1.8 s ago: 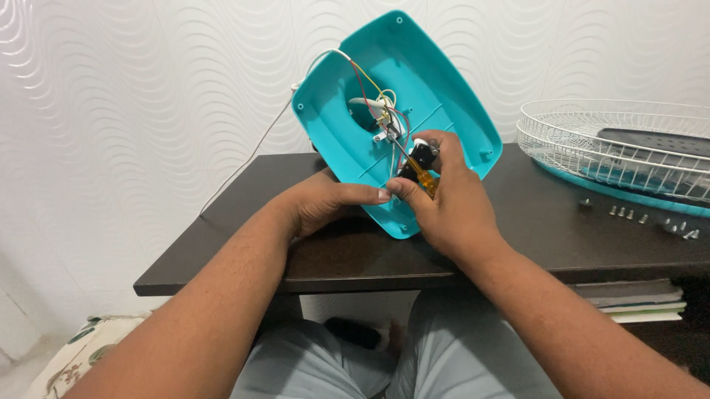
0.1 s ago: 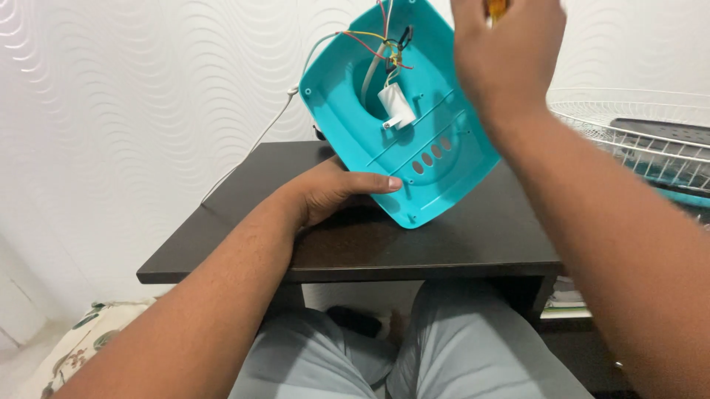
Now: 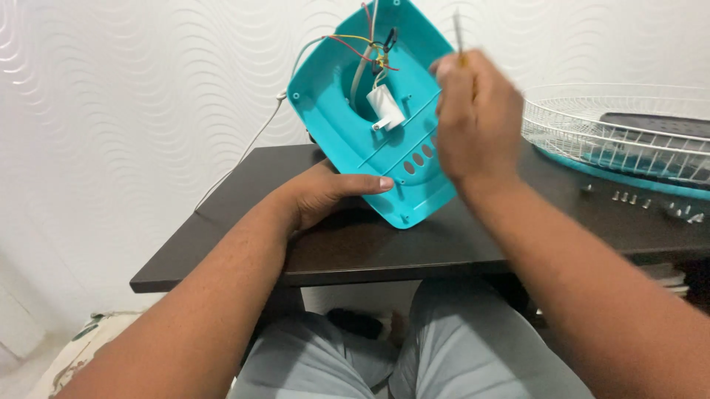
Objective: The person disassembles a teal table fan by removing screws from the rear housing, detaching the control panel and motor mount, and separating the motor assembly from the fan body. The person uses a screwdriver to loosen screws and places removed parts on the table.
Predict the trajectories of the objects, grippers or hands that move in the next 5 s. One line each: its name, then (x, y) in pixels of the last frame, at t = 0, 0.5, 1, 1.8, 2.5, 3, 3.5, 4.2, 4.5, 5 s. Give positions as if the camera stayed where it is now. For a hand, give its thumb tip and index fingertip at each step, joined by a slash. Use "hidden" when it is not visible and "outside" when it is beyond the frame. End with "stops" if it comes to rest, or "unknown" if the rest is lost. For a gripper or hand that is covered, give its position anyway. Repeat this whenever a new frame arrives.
teal table fan body: (388, 111) (407, 111) (407, 106) (399, 121) (399, 121) (399, 120) (394, 116) (401, 116) stops
yellow-handled screwdriver: (461, 55) (414, 140) (437, 142) (433, 170) (440, 166) (439, 166) (425, 164) (419, 159) stops
left hand: (388, 186)/(397, 157) (363, 115)/(375, 116) (378, 156)/(369, 143) (374, 157)/(357, 152) (379, 160)/(359, 159) (368, 171)/(357, 167) (362, 176)/(354, 169) (365, 177)/(357, 169) (365, 178)/(358, 170) (371, 162)/(360, 159)
right hand: (453, 60)/(448, 80) (425, 147)/(425, 141) (426, 147)/(426, 119) (412, 153)/(410, 159) (419, 146)/(420, 153) (418, 145)/(421, 158) (404, 152)/(413, 174) (398, 152)/(426, 160) (398, 158)/(419, 155) (399, 157)/(409, 149)

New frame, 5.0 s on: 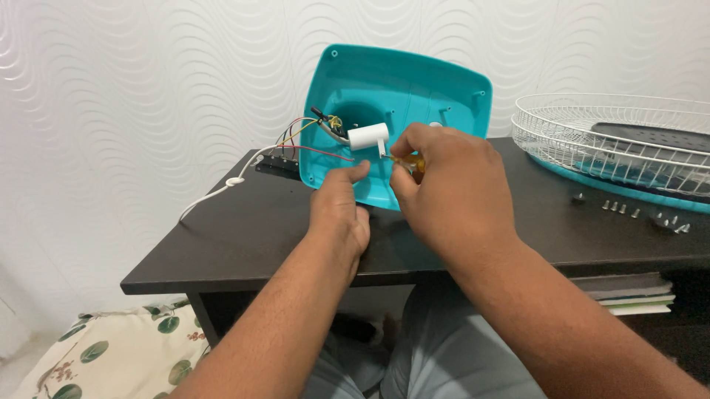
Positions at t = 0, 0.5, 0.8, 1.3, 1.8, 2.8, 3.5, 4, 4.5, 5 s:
yellow-handled screwdriver: (412, 164) (411, 167) (418, 167) (410, 172) (423, 166) (407, 120) (427, 121) (423, 122) (479, 146) (651, 179)
small silver screw: (383, 155) (380, 157) (380, 157) (381, 157) (381, 158) (384, 154) (394, 154) (392, 168) (439, 175) (617, 204)
left hand: (365, 168)/(354, 164) (359, 140)/(350, 157) (358, 138)/(352, 151) (359, 140)/(349, 157) (358, 139)/(349, 160) (364, 139)/(353, 153) (373, 144)/(353, 153) (372, 145)/(353, 149) (373, 148)/(356, 149) (365, 149)/(349, 152)
right hand: (394, 163)/(403, 155) (391, 168)/(406, 161) (387, 159)/(414, 153) (384, 168)/(405, 156) (403, 161)/(398, 147) (381, 156)/(392, 162) (394, 154)/(402, 158) (390, 165)/(402, 170) (445, 180)/(450, 171) (605, 215)/(609, 210)

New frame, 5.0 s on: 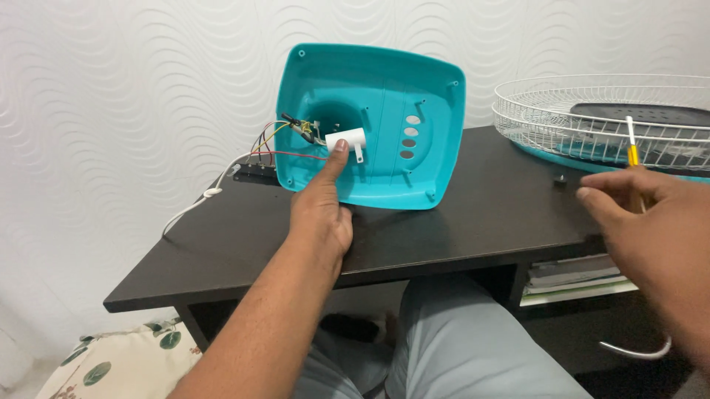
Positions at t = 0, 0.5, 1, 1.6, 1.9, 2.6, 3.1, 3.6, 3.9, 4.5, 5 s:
yellow-handled screwdriver: (633, 157) hidden hidden hidden hidden (427, 100) (389, 127) (391, 121) (408, 117) (385, 150) (364, 171)
black push-button switch unit: (255, 174) (255, 174) (255, 174) (255, 174) (255, 174) (255, 174) (255, 174) (255, 174) (255, 174) (271, 195) (281, 207)
white cylindrical capacitor: (346, 140) (345, 140) (346, 141) (346, 142) (346, 141) (350, 137) (349, 141) (361, 135) (369, 146) (354, 171) (321, 228)
small silver screw: (579, 185) (637, 197) (667, 202) (668, 203) (678, 206) (678, 206) (678, 206) (678, 206) (678, 206) hidden hidden
left hand: (347, 147)/(334, 151) (348, 147)/(334, 153) (348, 148)/(334, 154) (348, 148)/(335, 154) (347, 149)/(335, 154) (349, 145)/(337, 149) (347, 147)/(335, 153) (348, 156)/(339, 159) (332, 164)/(344, 178) (279, 154)/(243, 149) (323, 207)/(285, 209)
right hand: (591, 197)/(595, 192) (680, 216)/(672, 217) (668, 210)/(662, 217) (669, 211)/(669, 211) (668, 222)/(670, 223) (382, 150)/(405, 92) (366, 179)/(364, 125) (372, 169)/(372, 128) (370, 167)/(382, 131) (353, 189)/(368, 152) (336, 197)/(348, 172)

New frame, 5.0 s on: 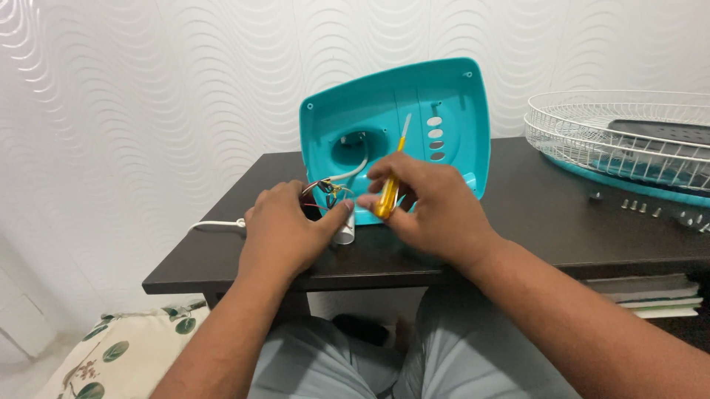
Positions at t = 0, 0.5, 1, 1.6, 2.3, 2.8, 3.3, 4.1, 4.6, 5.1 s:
teal table fan body: (396, 141) (397, 140) (403, 140) (398, 143) (399, 143) (401, 139) (401, 140) (310, 153) (285, 157) (294, 155)
yellow-handled screwdriver: (394, 175) (524, 132) (504, 154) (515, 137) (502, 142) (508, 137) (513, 139) (453, 149) (435, 157) (478, 141)
black push-button switch unit: (311, 205) (308, 203) (306, 201) (294, 211) stops
white cylindrical capacitor: (345, 228) (317, 224) (318, 234) stops
white power cord: (222, 223) (222, 223) (222, 223) (227, 225) (299, 278) (191, 300) stops
grey and black fan motor: hidden hidden hidden hidden hidden hidden hidden hidden (424, 130) (440, 137)
left hand: (349, 207)/(311, 207) (300, 204)/(303, 201) (283, 190)/(286, 189) (236, 226)/(225, 226) (332, 254)/(298, 274) (306, 154)/(308, 169) (324, 187)/(334, 182) (231, 188)/(244, 173) (234, 173)/(240, 159) (226, 71)/(234, 119)
right hand: (365, 199)/(378, 176) (486, 125)/(508, 105) (482, 159)/(493, 139) (478, 149)/(495, 117) (462, 158)/(489, 120) (464, 153)/(492, 120) (479, 149)/(502, 129) (402, 179)/(410, 147) (386, 173)/(392, 169) (441, 160)/(437, 152)

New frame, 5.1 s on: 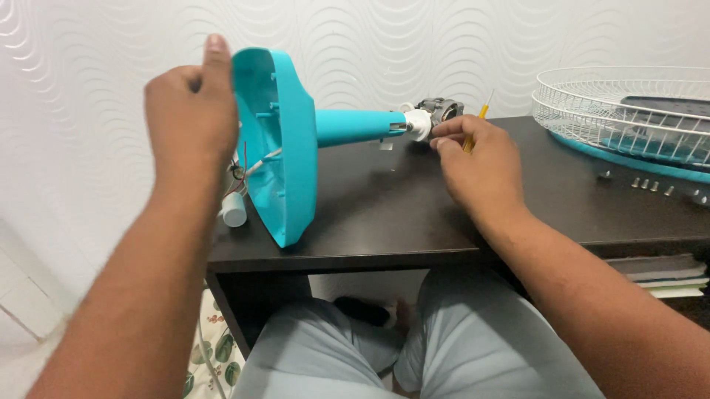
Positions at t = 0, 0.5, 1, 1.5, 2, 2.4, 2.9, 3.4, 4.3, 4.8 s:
teal table fan body: (291, 139) (308, 133) (306, 137) (261, 122) (235, 129) (232, 128) (300, 134) (253, 117) (244, 118) (255, 125)
yellow-handled screwdriver: (479, 120) (482, 131) (489, 115) (501, 108) (544, 39) (540, 37) (512, 93) (518, 96) (506, 172) (507, 175)
grey and black fan motor: (440, 116) (432, 122) (437, 122) (442, 128) (488, 148) (487, 149) (491, 171) (488, 167) (470, 159) (482, 145)
left hand: (217, 50)/(228, 102) (384, 180)/(280, 103) (327, 228)/(303, 219) (266, 153)/(250, 196) (174, 77)/(144, 90) (183, 92)/(121, 46) (311, 112)/(293, 51) (356, 167)/(385, 131) (377, 185)/(368, 147) (377, 186)/(376, 141)
right hand: (441, 140)/(438, 132) (440, 157)/(483, 124) (465, 141)/(490, 111) (486, 122)/(489, 107) (524, 43)/(524, 32) (505, 50)/(520, 33) (488, 108)/(504, 95) (491, 102)/(489, 93) (494, 117)/(516, 149) (534, 88)/(536, 115)

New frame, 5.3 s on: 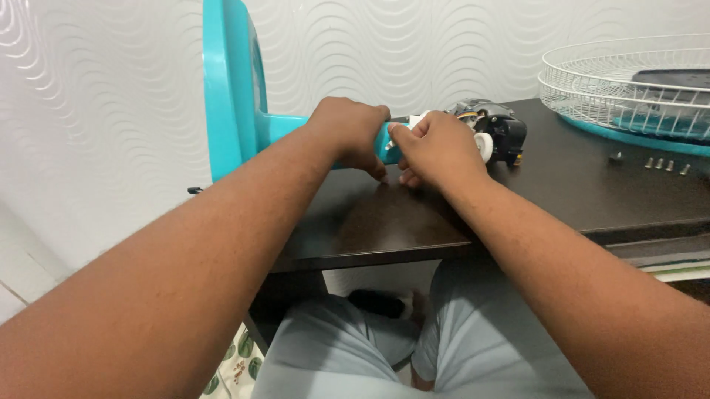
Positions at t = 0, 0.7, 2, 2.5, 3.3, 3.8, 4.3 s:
teal table fan body: (255, 122) (244, 103) (253, 133) (258, 126) (259, 133) stops
white plastic wing knob: (394, 140) (411, 136) (409, 151) (417, 142) (397, 151) (406, 144) (409, 140)
left hand: (377, 182)/(375, 132) (375, 182)/(395, 154) (378, 185)/(394, 144) (378, 184)/(397, 139) (380, 188)/(392, 148) (385, 186)/(391, 157) (385, 186)/(391, 154)
right hand: (390, 129)/(409, 150) (389, 147)/(418, 140) (401, 129)/(409, 177) (392, 149)/(407, 163) (402, 154)/(424, 167) (410, 160)/(400, 152) (402, 164)/(413, 153)

